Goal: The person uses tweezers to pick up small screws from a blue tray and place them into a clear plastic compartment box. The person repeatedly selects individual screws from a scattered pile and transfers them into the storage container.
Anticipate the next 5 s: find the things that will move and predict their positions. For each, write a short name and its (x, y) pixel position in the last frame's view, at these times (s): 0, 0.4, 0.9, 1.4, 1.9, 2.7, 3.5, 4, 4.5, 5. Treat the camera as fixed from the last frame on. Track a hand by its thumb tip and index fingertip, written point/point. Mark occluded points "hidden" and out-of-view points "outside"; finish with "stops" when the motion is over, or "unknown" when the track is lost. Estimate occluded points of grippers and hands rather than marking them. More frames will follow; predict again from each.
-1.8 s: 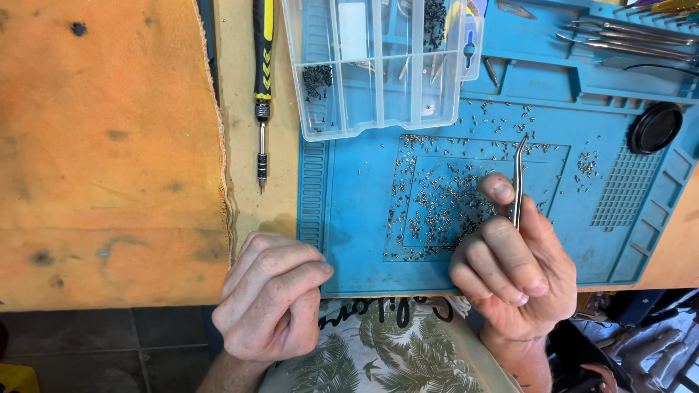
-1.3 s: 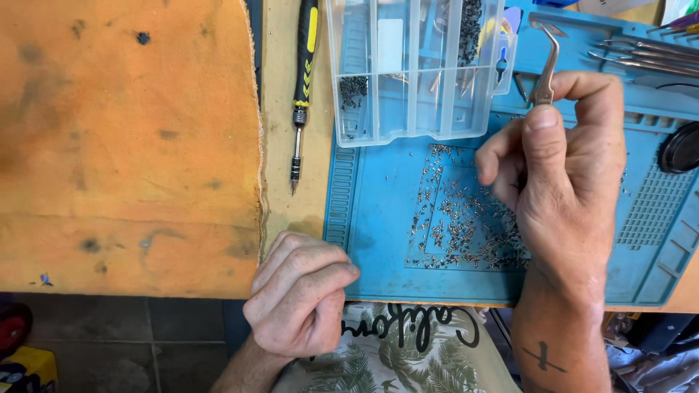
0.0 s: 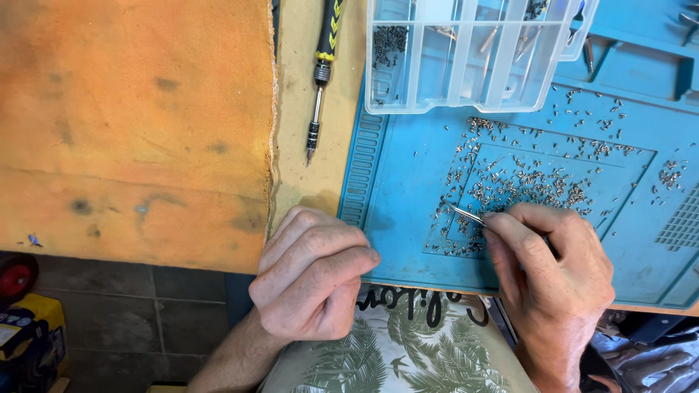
curved metal tweezers: (481, 221) (480, 221) (485, 216) (482, 219) (482, 214) (487, 217) (496, 272) (495, 288) (503, 267) (648, 26)
left hand: (349, 246)/(373, 257) (345, 246)/(369, 258) (342, 244)/(369, 256) (344, 245)/(368, 258) (345, 244)/(369, 257) (347, 247)/(370, 258) (490, 314)/(475, 277) (464, 309)/(459, 299) (335, 309)/(329, 284) (317, 267)/(319, 255)
right hand: (496, 216)/(492, 216) (495, 218)/(493, 220) (500, 211)/(497, 213) (500, 216)/(496, 214) (499, 210)/(496, 210) (501, 212)/(498, 213) (511, 269)/(510, 264) (508, 267)/(507, 262) (518, 262)/(518, 255) (669, 34)/(669, 19)

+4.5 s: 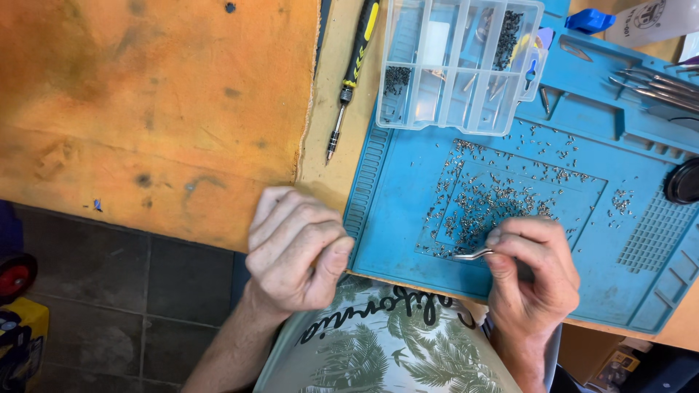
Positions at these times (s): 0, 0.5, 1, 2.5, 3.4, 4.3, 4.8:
curved metal tweezers: (481, 253) (576, 75) (533, 203) (548, 232) (549, 104) (489, 226) (486, 223)
left hand: (348, 242)/(341, 241) (334, 220)/(335, 217) (333, 228)/(326, 221) (334, 209)/(334, 207) (325, 219)/(331, 206) stops
right hand: (492, 247)/(493, 245) (591, 81)/(587, 70) (535, 197)/(538, 182) (554, 248)/(540, 242) (543, 105)/(539, 90) (487, 218)/(485, 217) (485, 217)/(482, 217)

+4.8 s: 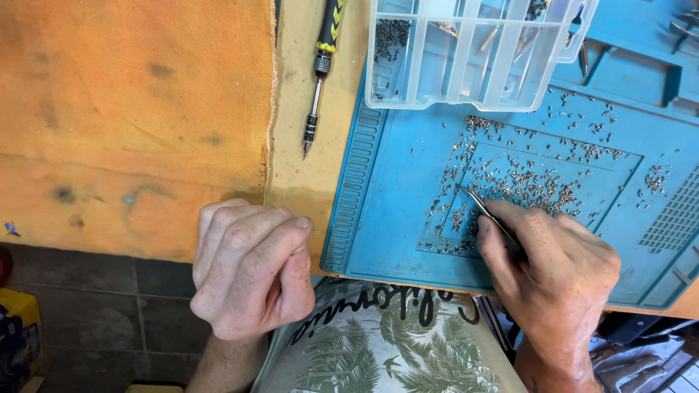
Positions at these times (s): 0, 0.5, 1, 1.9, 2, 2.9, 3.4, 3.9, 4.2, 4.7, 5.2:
curved metal tweezers: (491, 218) (540, 228) (566, 193) (485, 225) (482, 226) (469, 216) (472, 210) (473, 210) (478, 210) (478, 202) (473, 194)
right hand: (491, 211)/(487, 211) (545, 233)/(527, 224) (573, 193)/(555, 179) (481, 225)/(484, 217) (480, 225)/(481, 218) (484, 205)/(480, 215) (496, 199)/(481, 203) (500, 198)/(480, 200) (509, 196)/(484, 199) (516, 187)/(482, 188) (509, 167)/(479, 180)

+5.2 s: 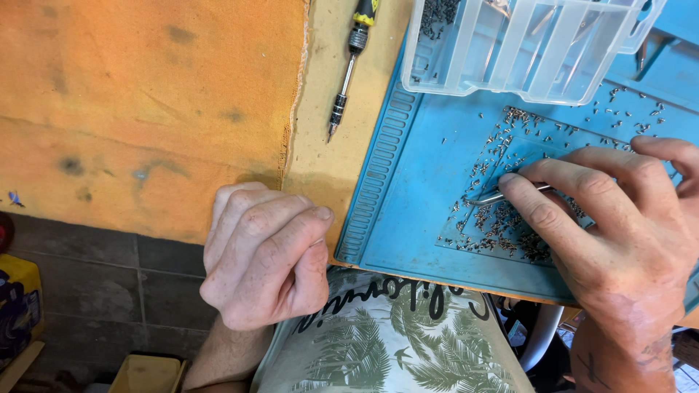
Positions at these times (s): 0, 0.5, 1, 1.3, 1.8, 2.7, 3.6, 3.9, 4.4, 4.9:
curved metal tweezers: (500, 194) (500, 194) (543, 225) (543, 232) (538, 222) (503, 195) (504, 210) (509, 222) (519, 233) (504, 97)
left hand: (310, 235)/(327, 214) (310, 233)/(327, 214) (313, 237)/(327, 215) (314, 231)/(327, 216) (312, 232)/(326, 214) (316, 237)/(326, 211) (327, 230)/(333, 209) (323, 229)/(333, 213) (316, 231)/(330, 212) (319, 243)/(329, 215)
right hand: (544, 168)/(508, 180) (541, 162)/(509, 177) (535, 227)/(535, 223) (534, 253)/(532, 229) (530, 242)/(528, 220) (509, 193)/(509, 180) (510, 205)/(509, 207) (538, 212)/(523, 223) (545, 238)/(533, 230) (552, 92)/(530, 77)

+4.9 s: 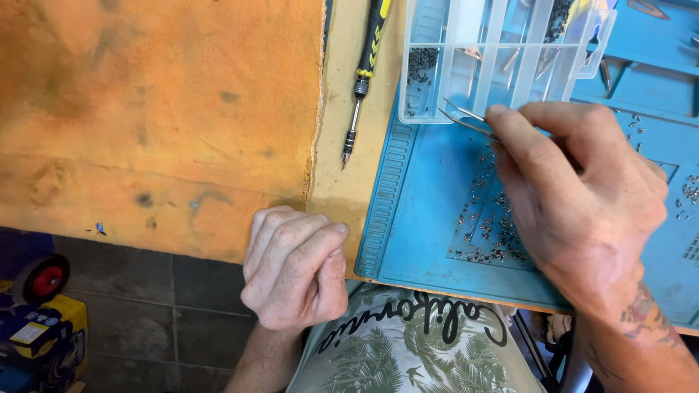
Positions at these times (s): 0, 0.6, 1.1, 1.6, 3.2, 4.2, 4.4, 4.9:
curved metal tweezers: (484, 127) (498, 233) (492, 230) (494, 231) (507, 245) (466, 280) (458, 287) (455, 245)
left hand: (334, 250)/(343, 230) (341, 237)/(346, 225) (343, 237)/(346, 226) (342, 240)/(345, 225) (335, 241)/(342, 228) (348, 244)/(354, 230) (438, 301)/(431, 273) (464, 263)/(449, 225)
right hand: (525, 120)/(500, 110) (510, 223)/(509, 226) (508, 221)/(504, 225) (508, 221)/(505, 225) (521, 331)/(523, 243) unknown

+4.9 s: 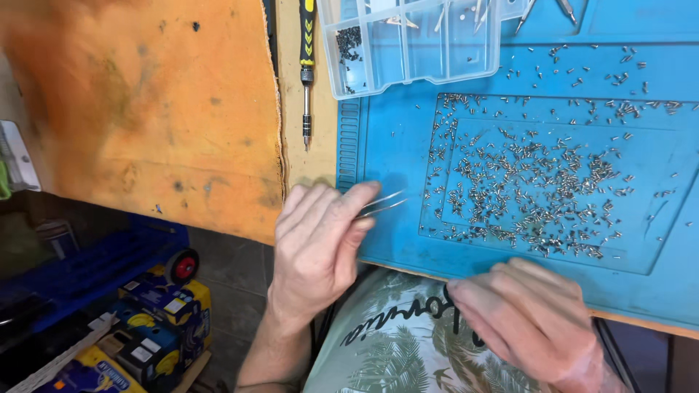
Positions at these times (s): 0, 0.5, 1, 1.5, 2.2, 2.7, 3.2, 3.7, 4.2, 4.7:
curved metal tweezers: (369, 209) (396, 196) (392, 194) (396, 195) (348, 177) (319, 149) (387, 201) (387, 206) (391, 208) (385, 211)
tiny black screw: hidden hidden hidden (429, 180) (379, 154) hidden hidden hidden hidden hidden
left hand: (365, 223)/(374, 193) (397, 199)/(390, 187) (391, 200)/(385, 189) (394, 201)/(389, 188) (346, 186)/(348, 180) (322, 158)/(320, 149) (392, 206)/(386, 191) (394, 204)/(389, 200) (388, 206)/(384, 198) (391, 210)/(386, 205)

